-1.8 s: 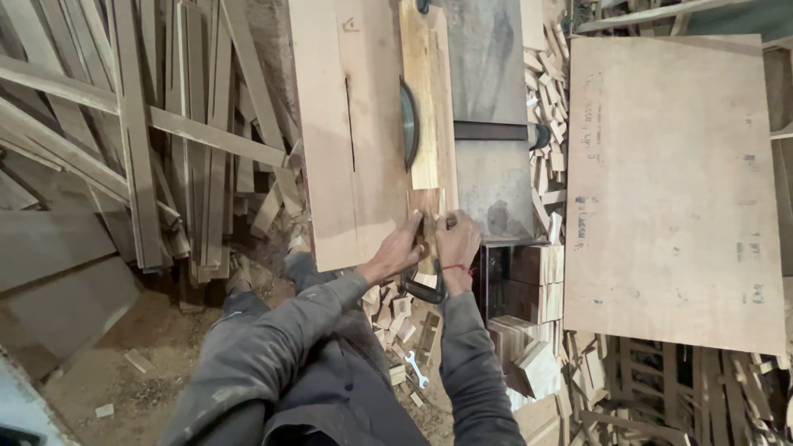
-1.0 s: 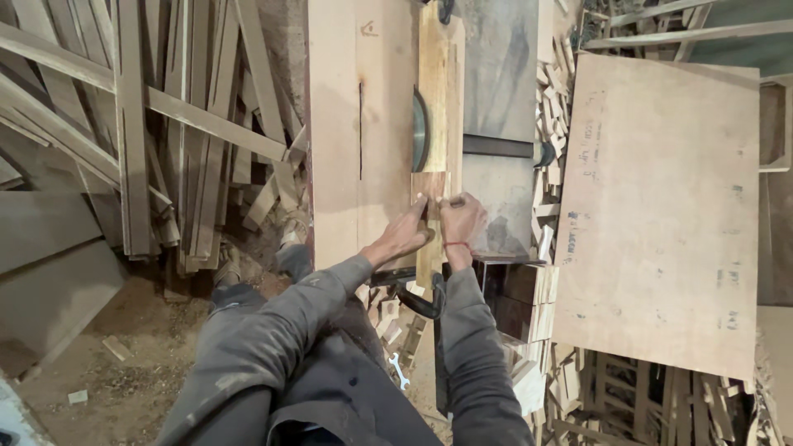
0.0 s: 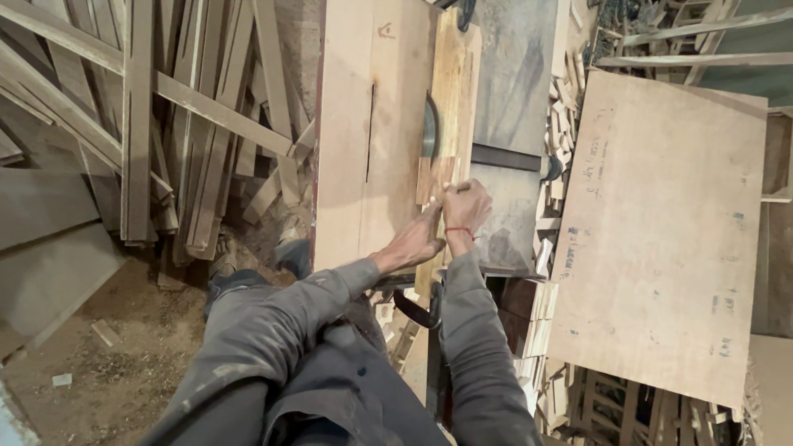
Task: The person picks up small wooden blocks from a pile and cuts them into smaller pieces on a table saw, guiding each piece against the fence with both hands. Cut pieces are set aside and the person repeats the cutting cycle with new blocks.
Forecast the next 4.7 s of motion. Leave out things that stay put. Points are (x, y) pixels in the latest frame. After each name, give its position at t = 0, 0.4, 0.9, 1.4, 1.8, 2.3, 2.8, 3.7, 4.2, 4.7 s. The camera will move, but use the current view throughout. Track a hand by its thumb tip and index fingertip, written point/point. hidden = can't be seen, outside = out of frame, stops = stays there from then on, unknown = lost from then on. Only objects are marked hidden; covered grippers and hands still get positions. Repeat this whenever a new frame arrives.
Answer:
reddish-brown wooden block: (436, 178) (442, 168) (448, 156) (453, 129) (425, 262) (409, 100) (415, 270) (435, 214) (438, 198) (440, 185)
left hand: (440, 240)/(443, 199) (439, 227)/(443, 195) (454, 225)/(448, 177) (434, 251)/(448, 233) (406, 260)/(406, 249) (404, 109)/(395, 102) (404, 260)/(410, 252) (428, 258)/(427, 221) (446, 247)/(442, 215) (454, 239)/(445, 195)
right hand: (449, 184)/(456, 189) (456, 174)/(458, 175) (453, 161)/(459, 166) (458, 131)/(466, 134) (433, 265)/(434, 256) (442, 298)/(450, 279) (425, 281)/(428, 267) (443, 218)/(453, 217) (446, 202)/(455, 203) (448, 187)/(456, 187)

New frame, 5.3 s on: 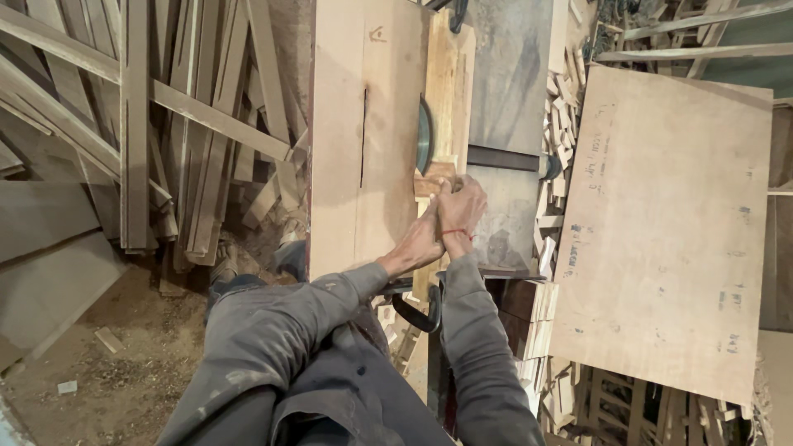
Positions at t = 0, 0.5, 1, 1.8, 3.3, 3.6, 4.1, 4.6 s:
reddish-brown wooden block: (435, 180) (439, 171) (446, 152) (414, 266) (431, 218) (433, 202) (435, 188) (436, 183)
left hand: (450, 233)/(439, 189) (450, 225)/(439, 185) (434, 260)/(437, 230) (401, 268)/(394, 269) (434, 269)/(424, 228) (440, 254)/(427, 210) (447, 237)/(434, 196) (449, 244)/(446, 205)
right hand: (444, 181)/(453, 181) (445, 174)/(453, 172) (446, 151)/(455, 150) (426, 287)/(429, 281) (443, 223)/(450, 223) (445, 205)/(452, 206) (444, 192)/(453, 193) (447, 186)/(454, 188)

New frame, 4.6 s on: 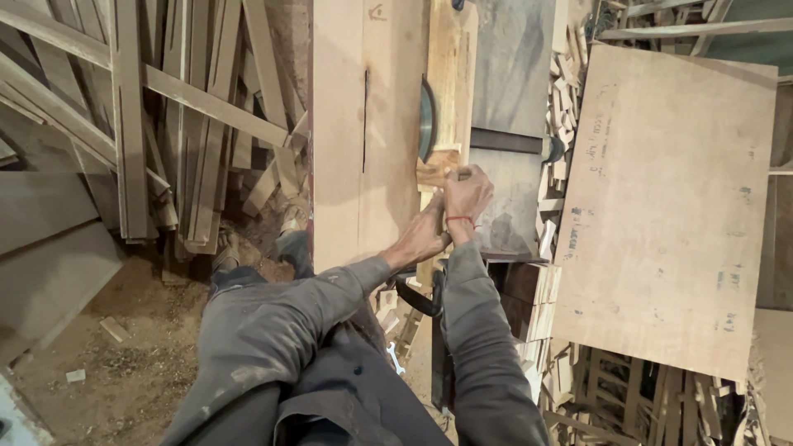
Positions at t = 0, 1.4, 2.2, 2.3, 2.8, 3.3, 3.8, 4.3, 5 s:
reddish-brown wooden block: (439, 167) (446, 142) (412, 174) (415, 175) (386, 299) (370, 297) hidden hidden hidden
brown wooden block with pale edges: hidden hidden hidden hidden (504, 359) (497, 373) (456, 330) (400, 271) (415, 243)
left hand: (453, 228)/(449, 190) (457, 205)/(449, 163) (388, 188)/(400, 171) (397, 182)/(411, 161) (377, 291)/(365, 295) (374, 341)/(390, 323) (400, 309)/(401, 294) (383, 267)/(377, 247) (354, 257)/(363, 234)
right hand: (450, 170)/(457, 172) (449, 139)/(457, 142) (443, 290)/(449, 276) (443, 300)/(447, 286) (489, 357)/(494, 350) (512, 374)/(533, 390) (410, 241)/(424, 225) (399, 303)/(404, 277) (422, 258)/(433, 248)

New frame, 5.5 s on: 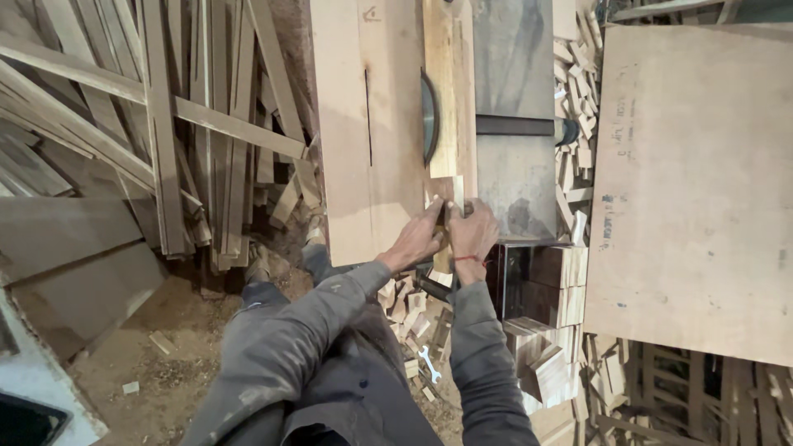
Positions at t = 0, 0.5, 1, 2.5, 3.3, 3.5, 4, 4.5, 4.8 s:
brown wooden block with pale edges: (444, 196) (444, 187) (444, 171) (446, 144) (447, 130) (450, 123) (478, 132) (422, 275) (388, 123)
left hand: (439, 231)/(439, 194) (445, 236)/(438, 198) (450, 215)/(441, 179) (460, 205)/(454, 166) (465, 189)/(453, 148) (463, 199)/(462, 167) (409, 239)/(425, 211) (408, 285)/(415, 266) (385, 120)/(370, 99)
right hand: (452, 204)/(464, 206) (452, 195)/(463, 197) (453, 177)/(464, 180) (454, 149)/(466, 149) (456, 132)/(467, 131) (454, 125)/(466, 124) (476, 138)/(491, 139) (439, 275)/(434, 264) (467, 274)/(471, 254)

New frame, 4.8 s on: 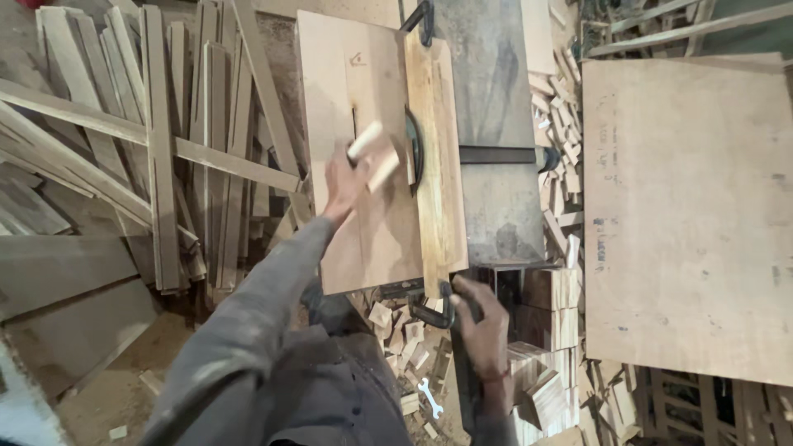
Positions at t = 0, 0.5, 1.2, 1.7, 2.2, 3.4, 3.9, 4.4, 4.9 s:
brown wooden block with pale edges: (374, 156) (392, 253) (433, 230) (432, 222) (430, 200) (431, 183) (433, 173) (433, 167) (434, 158)
left hand: (371, 153)/(356, 134) (385, 249)/(383, 231) (429, 262)/(427, 227) (431, 275)/(426, 233) (436, 253)/(425, 214) (441, 244)/(430, 200) (440, 233)/(430, 190) (442, 227)/(435, 186) (440, 222)/(437, 191)
right hand: (455, 298)/(457, 278) (449, 313)/(453, 296) (448, 238)/(452, 235) (443, 227)/(450, 229) (444, 208)/(450, 211) (445, 185)/(449, 186) (445, 174)/(448, 175) (441, 169)/(448, 168) (440, 161)/(447, 161)

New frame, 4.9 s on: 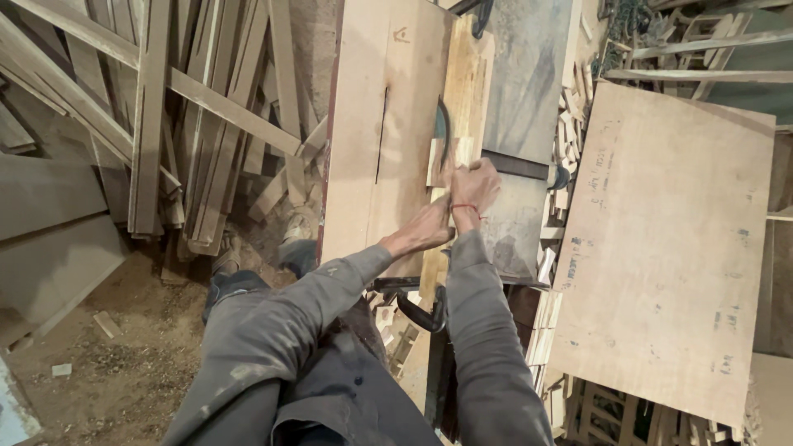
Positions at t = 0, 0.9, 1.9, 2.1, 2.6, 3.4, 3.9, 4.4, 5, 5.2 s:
brown wooden block with pale edges: (457, 160) (440, 231) (386, 289) (408, 288) (408, 298) (402, 301) (447, 223) (442, 219) (447, 201) (449, 196)
left hand: (451, 227)/(452, 193) (393, 241)/(391, 200) (371, 276)/(378, 266) (385, 277)/(389, 271) (384, 296)/(388, 296) (380, 305)/(388, 292) (431, 261)/(439, 234) (435, 264)/(438, 226) (447, 249)/(446, 213) (450, 246)/(446, 203)
right hand: (463, 164)/(470, 166) (471, 232)/(471, 226) (454, 307)/(460, 295) (437, 307)/(444, 290) (439, 301)/(439, 289) (431, 297)/(428, 288) (457, 231)/(466, 224) (451, 226)/(460, 224) (458, 208)/(466, 207) (461, 204)/(467, 205)

